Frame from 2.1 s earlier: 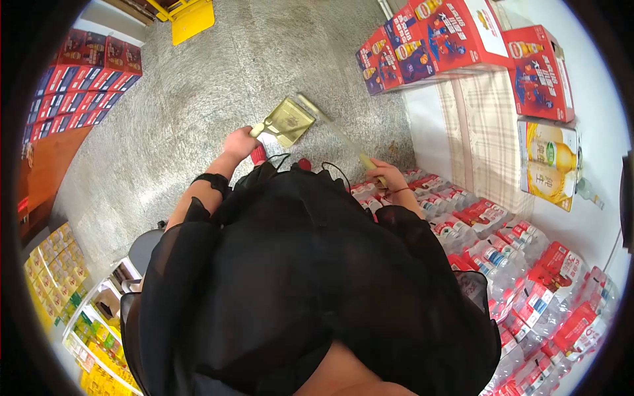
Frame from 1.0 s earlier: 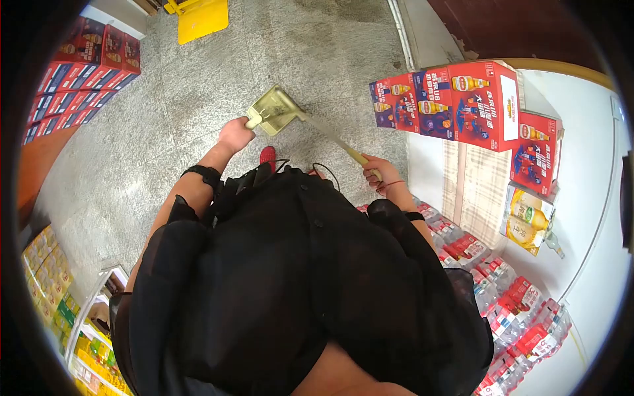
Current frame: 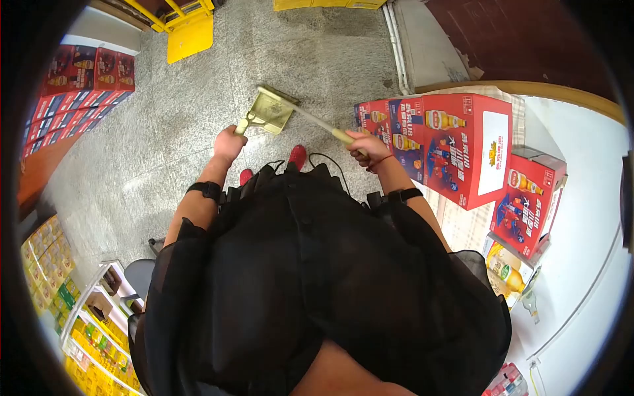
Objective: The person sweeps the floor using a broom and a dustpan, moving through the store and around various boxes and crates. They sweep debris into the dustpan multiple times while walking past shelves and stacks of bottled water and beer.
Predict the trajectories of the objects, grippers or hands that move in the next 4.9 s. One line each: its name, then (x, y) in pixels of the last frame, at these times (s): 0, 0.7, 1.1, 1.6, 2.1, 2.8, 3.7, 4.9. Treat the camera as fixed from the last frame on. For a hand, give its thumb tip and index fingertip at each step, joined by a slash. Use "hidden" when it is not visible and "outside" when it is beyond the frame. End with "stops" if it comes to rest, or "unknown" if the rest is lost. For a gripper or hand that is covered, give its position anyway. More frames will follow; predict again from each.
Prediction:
pale green long-handled dustpan: (270, 112) (283, 90) (274, 79) (262, 56) (283, 28) (293, 16) (233, 48) (163, 96)
pale green broom: (311, 118) (395, 85) (332, 83) (351, 49) (364, 32) outside (270, 28) (194, 41)
left hand: (243, 139)/(240, 134) (244, 125)/(239, 121) (241, 109)/(239, 106) (227, 88)/(226, 84) (249, 59)/(244, 58) (257, 43)/(252, 44) (211, 82)/(208, 82) (156, 136)/(153, 136)
right hand: (348, 148)/(342, 135) (389, 99)/(391, 99) (349, 124)/(350, 113) (374, 86)/(374, 79) (362, 60)/(363, 58) (396, 16)/(396, 15) (323, 28)/(314, 26) (236, 25)/(237, 23)

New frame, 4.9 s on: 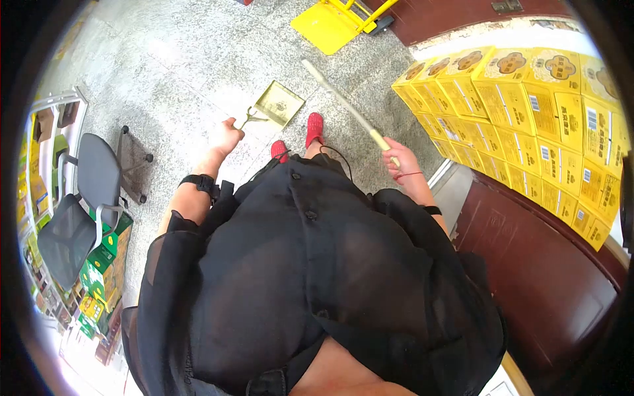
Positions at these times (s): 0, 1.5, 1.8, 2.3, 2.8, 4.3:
pale green long-handled dustpan: (277, 105) (289, 66) (282, 66) (248, 59) (195, 56) (199, 19)
pale green broom: (349, 107) (356, 28) (331, 56) (319, 12) (242, 38) outside
left hand: (240, 135)/(235, 122) (259, 100)/(255, 97) (253, 92)/(249, 91) (214, 95)/(213, 93) (175, 88)/(177, 85) (171, 53)/(171, 55)
right hand: (385, 154)/(383, 139) (365, 51)/(361, 44) (374, 69)/(362, 61) (346, 30)/(346, 26) (272, 50)/(274, 45) outside

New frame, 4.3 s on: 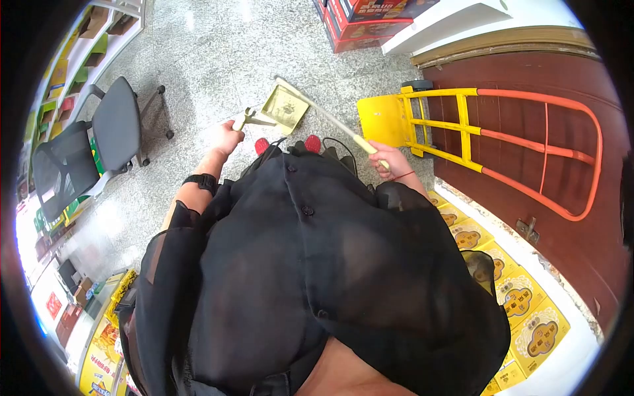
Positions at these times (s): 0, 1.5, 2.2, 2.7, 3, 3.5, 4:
pale green long-handled dustpan: (283, 109) (179, 85) (167, 90) (172, 55) (181, 34) (186, 16) (179, 2)
pale green broom: (329, 117) (250, 46) (185, 77) outside (228, 0) outside outside
left hand: (241, 136)/(239, 131) (149, 122)/(152, 116) (143, 125)/(146, 121) (144, 95)/(146, 92) (152, 69)/(154, 68) (157, 42)/(158, 41) (153, 21)/(155, 20)
right hand: (372, 157)/(364, 144) (247, 66)/(252, 65) (208, 82)/(217, 76) (247, 7)/(252, 7) (239, 16)/(241, 15) outside outside

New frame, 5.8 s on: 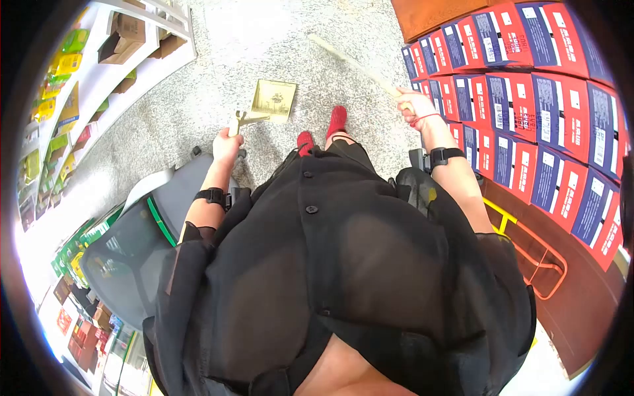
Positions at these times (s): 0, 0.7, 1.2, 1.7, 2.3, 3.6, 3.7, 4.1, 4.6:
pale green long-handled dustpan: (272, 101) (276, 58) (269, 47) (244, 42) (218, 40) outside outside outside outside
pale green broom: (362, 69) (322, 41) outside outside outside outside outside outside outside
left hand: (239, 140)/(238, 134) (241, 102)/(241, 99) (234, 93)/(232, 90) (225, 87)/(223, 85) (194, 88)/(194, 85) (222, 21)/(220, 22) (234, 11)/(233, 11) outside outside
right hand: (397, 98)/(395, 90) (360, 59)/(350, 53) (370, 2)/(358, 1) (326, 12)/(327, 12) outside outside outside outside outside

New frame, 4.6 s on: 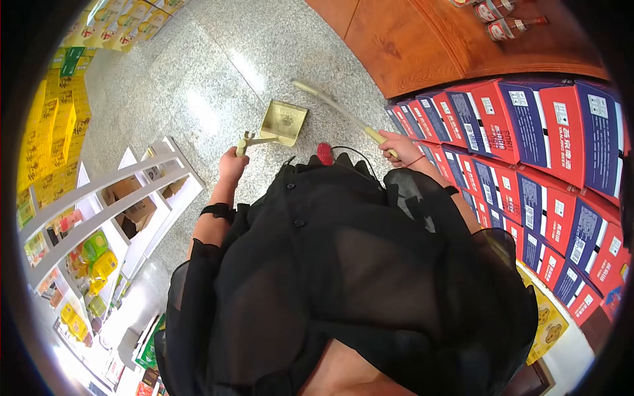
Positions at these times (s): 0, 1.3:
pale green long-handled dustpan: (282, 124) (208, 90)
pale green broom: (345, 113) (269, 49)
left hand: (245, 160)/(243, 155) (177, 123)/(178, 119)
right hand: (380, 147)/(375, 134) (287, 71)/(295, 67)

